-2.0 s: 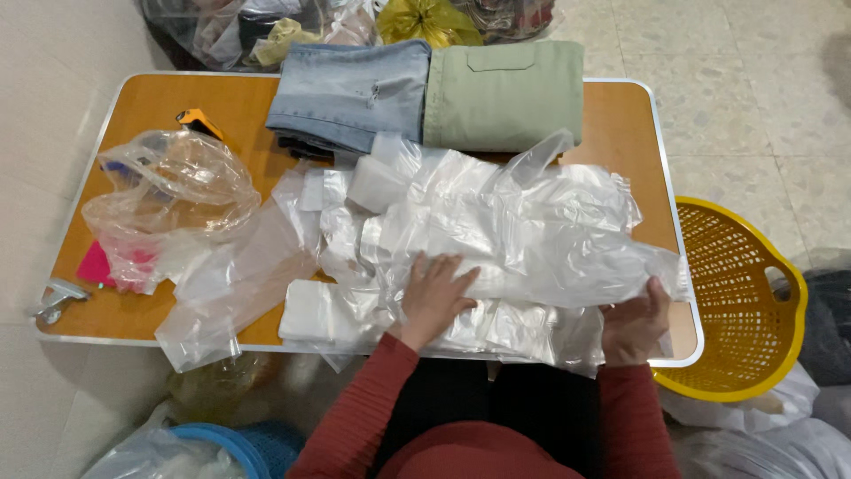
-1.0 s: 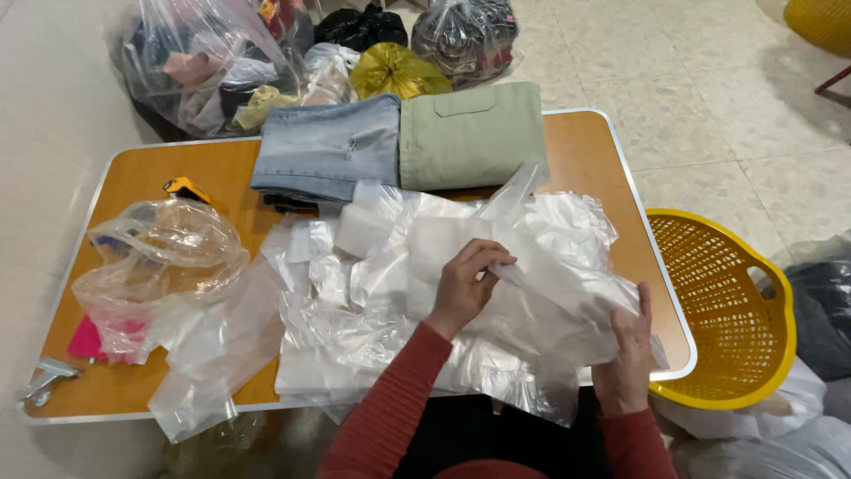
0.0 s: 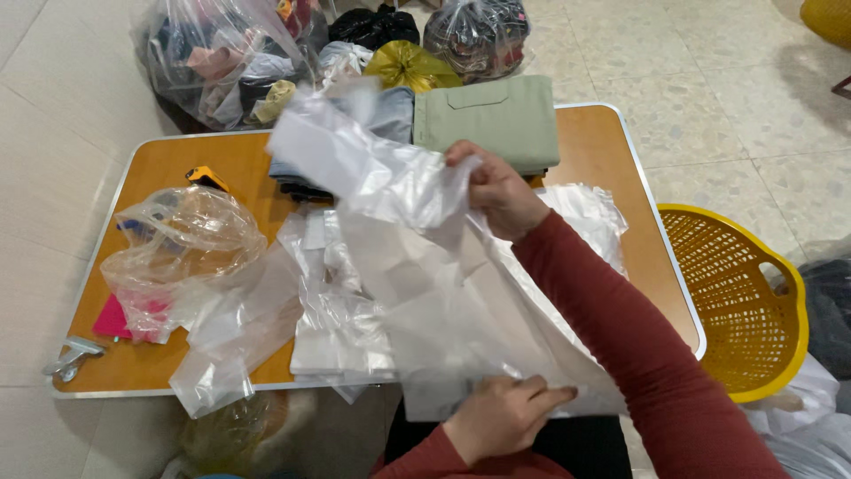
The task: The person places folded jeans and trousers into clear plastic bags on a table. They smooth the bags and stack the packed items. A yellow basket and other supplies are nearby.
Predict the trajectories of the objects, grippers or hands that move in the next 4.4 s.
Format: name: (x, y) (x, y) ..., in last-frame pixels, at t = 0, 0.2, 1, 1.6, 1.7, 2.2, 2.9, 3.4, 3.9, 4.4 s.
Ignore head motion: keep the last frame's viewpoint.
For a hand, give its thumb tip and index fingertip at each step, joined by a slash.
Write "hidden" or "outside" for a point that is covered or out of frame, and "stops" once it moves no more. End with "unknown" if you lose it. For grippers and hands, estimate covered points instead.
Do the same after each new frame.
stack of clear plastic bags: (366, 306) (366, 306) (366, 306) (366, 306) (366, 306) (366, 306) (366, 306) (465, 264) (454, 260) (436, 265)
single clear plastic bag: (432, 266) (433, 270) (480, 253) (499, 261) (490, 257) (490, 257) (490, 257) (490, 257) hidden hidden
left hand: (544, 410)/(570, 393) (545, 340)/(564, 314) (576, 246)/(563, 213) (565, 300)/(544, 258) (573, 305)/(555, 256) (513, 348)/(504, 315) (504, 370)/(489, 312) (504, 367)/(490, 314) (485, 354)/(478, 305) (450, 317)/(458, 309)
right hand: (462, 196)/(452, 157) (471, 171)/(501, 126) (612, 298)/(601, 266) (627, 282)/(640, 270) (614, 285)/(643, 266) (583, 290)/(639, 262) (608, 311)/(631, 318) (595, 302)/(625, 302) (627, 280)/(624, 277) (641, 273)/(653, 260)

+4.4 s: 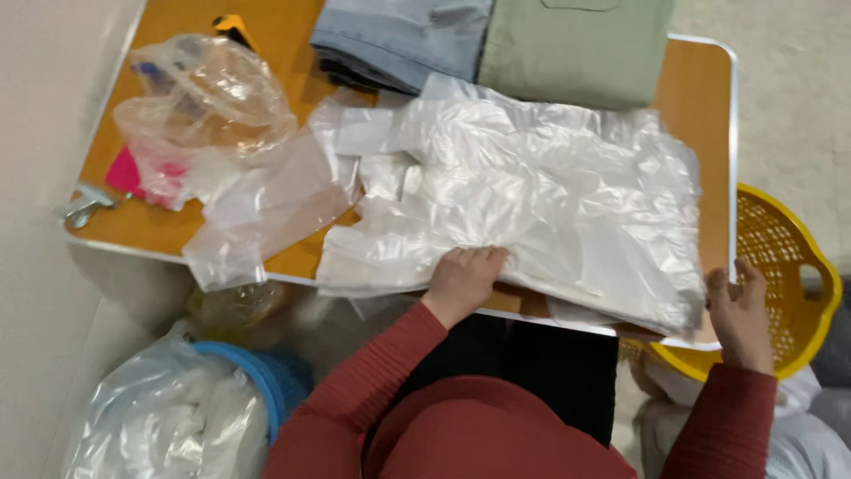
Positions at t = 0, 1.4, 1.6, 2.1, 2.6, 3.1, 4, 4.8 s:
stack of clear plastic bags: (532, 213) (604, 246) stops
single clear plastic bag: hidden outside (655, 214) (568, 262) (576, 242) (572, 245) (572, 258) (546, 216)
left hand: (493, 263)/(503, 256) (494, 337)/(510, 271) (518, 291)/(510, 235) (456, 231)/(460, 210) (474, 246)/(451, 226) (433, 164)/(427, 116) (700, 204)/(751, 150) (540, 247)/(518, 199)
right hand: (719, 272)/(735, 262) outside (596, 277)/(616, 238) (676, 293)/(686, 279) (625, 306)/(685, 263) (709, 288)/(717, 271) (449, 393)/(427, 380) (568, 267)/(592, 237)

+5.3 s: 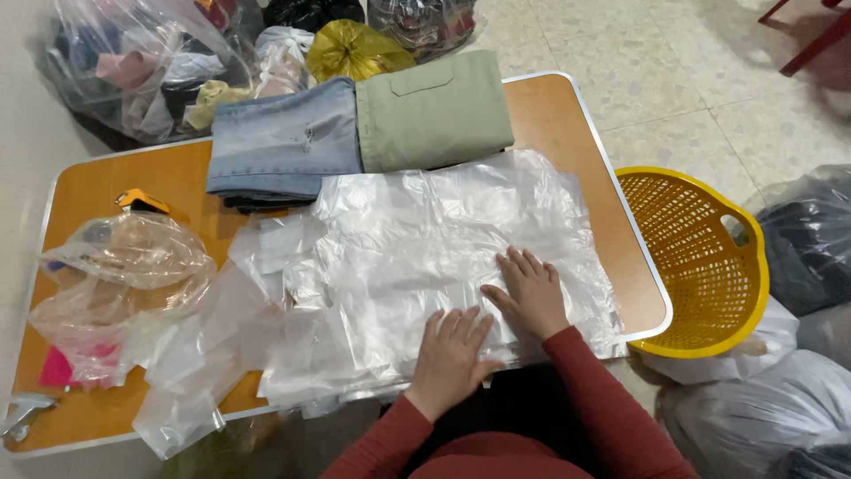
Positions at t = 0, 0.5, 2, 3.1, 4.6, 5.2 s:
stack of clear plastic bags: (445, 273) (445, 273) (422, 279) (431, 249) (436, 277) (424, 293)
left hand: (493, 358)/(483, 311) (488, 385)/(479, 321) (390, 347)/(390, 340) (395, 230)/(391, 228) (481, 251)/(443, 244) (452, 262)/(401, 212)
right hand: (487, 288)/(503, 253) (516, 250)/(515, 234) (543, 329)/(539, 319) (511, 235)/(498, 220) (513, 275)/(502, 278) (494, 256)/(490, 255)

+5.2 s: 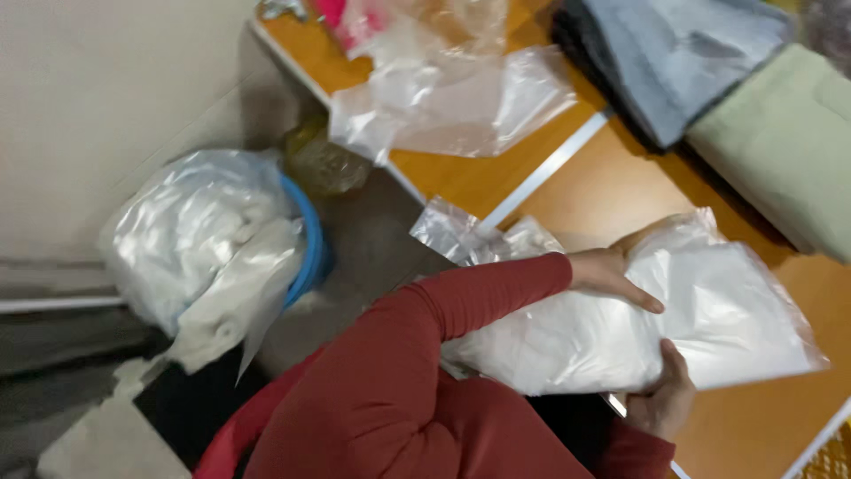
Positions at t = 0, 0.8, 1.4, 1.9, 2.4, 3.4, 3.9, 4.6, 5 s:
stack of clear plastic bags: (632, 319) (631, 280) (621, 275) (612, 266) (598, 282) (600, 269) (594, 274) (578, 288) (581, 292)
blue plastic basket: (259, 239) (259, 239) (260, 240) (267, 285) (196, 270) stops
large crumpled transparent bag: (193, 226) (193, 226) (193, 226) (193, 226) (210, 212) (217, 149) (221, 116) stops
folded bundle of white bags: hidden hidden hidden hidden hidden (277, 219) (277, 219) (260, 242) (250, 251)
left hand: (649, 312)/(659, 223) (524, 179)/(506, 145) (334, 269)/(328, 251) (335, 334)/(335, 323) (202, 191)/(198, 190) unknown
right hand: (668, 346)/(657, 335) (639, 261)/(651, 248) (616, 264)/(624, 251) (600, 262)/(609, 242) (532, 294)/(538, 260) (541, 304)/(549, 270) (552, 308)/(559, 284) (449, 315)/(440, 295) (446, 315)/(434, 296)

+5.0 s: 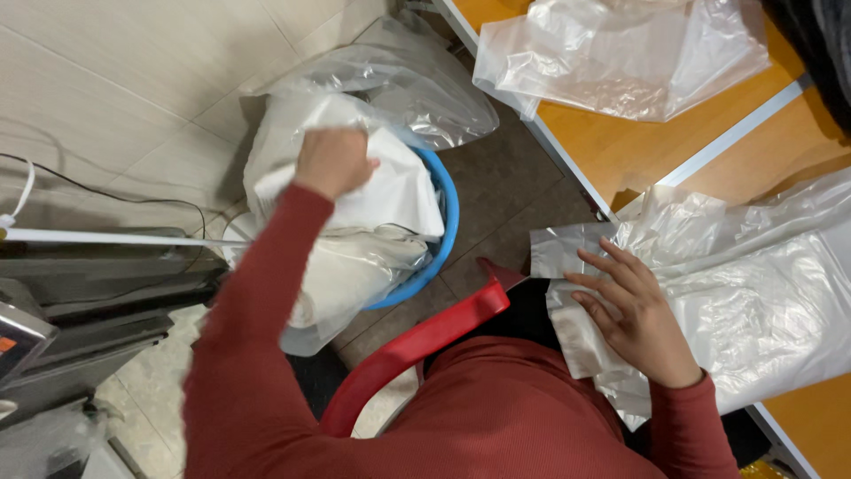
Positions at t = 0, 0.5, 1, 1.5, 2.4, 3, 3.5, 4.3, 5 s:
stack of clear plastic bags: (738, 306) (752, 312) (752, 312) (752, 312) (752, 312) (752, 312) (752, 312) (752, 312) (782, 346)
blue plastic basket: (386, 233) (386, 233) (386, 233) (386, 233) (408, 188) (404, 246) (402, 251) (444, 247) (444, 247)
folded bundle of white bags: (372, 186) (457, 200) (433, 116) (428, 117) (401, 79) (427, 170) (416, 169) (432, 160) (432, 160)
left hand: (376, 163)/(361, 150) (445, 149)/(443, 154) (370, 73)/(384, 80) (393, 133)/(353, 117) (379, 56)/(358, 65) (434, 129)/(425, 89) (455, 135)/(440, 128) (569, 208)/(572, 187) (828, 350)/(747, 286)
right hand: (577, 300)/(569, 276) (494, 295)/(508, 233) (515, 168)/(520, 128) (464, 258)/(444, 225) (437, 271)/(437, 262) (406, 315)/(390, 297) (440, 280)/(440, 263) (595, 366)/(600, 318) (763, 379)/(814, 397)

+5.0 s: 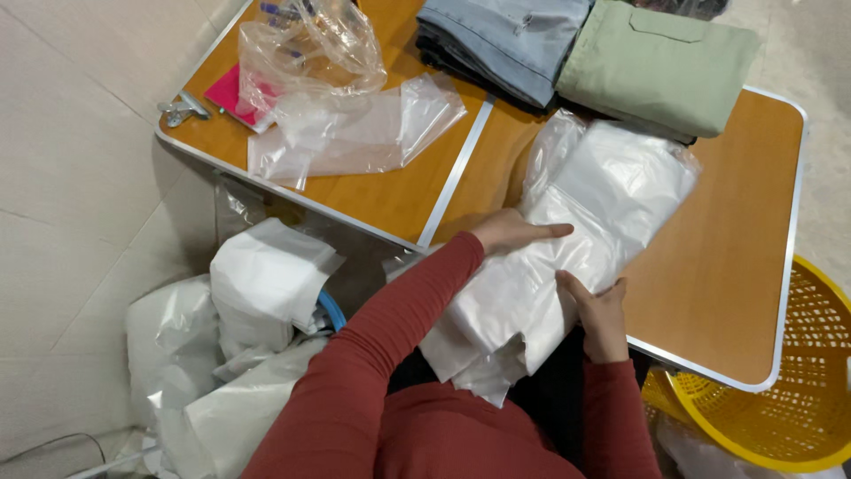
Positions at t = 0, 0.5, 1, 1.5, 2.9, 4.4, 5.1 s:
stack of clear plastic bags: (565, 246) (557, 250) (444, 226) (143, 318) (183, 329) (117, 371) (117, 371)
blue plastic basket: (306, 339) (306, 339) (306, 339) (306, 339) (275, 382) (274, 367) (255, 346)
left hand: (564, 231)/(524, 224) (554, 268)/(546, 252) (445, 258)/(431, 231) (236, 382)/(203, 370) (209, 417)/(198, 408) (346, 333)/(346, 331) (323, 303)/(328, 295)
right hand: (561, 274)/(605, 265) (578, 272)/(566, 271) (494, 202)/(454, 184) (219, 328)/(228, 289) (343, 404)/(334, 371) (413, 265)/(408, 256) (413, 212)/(411, 177)

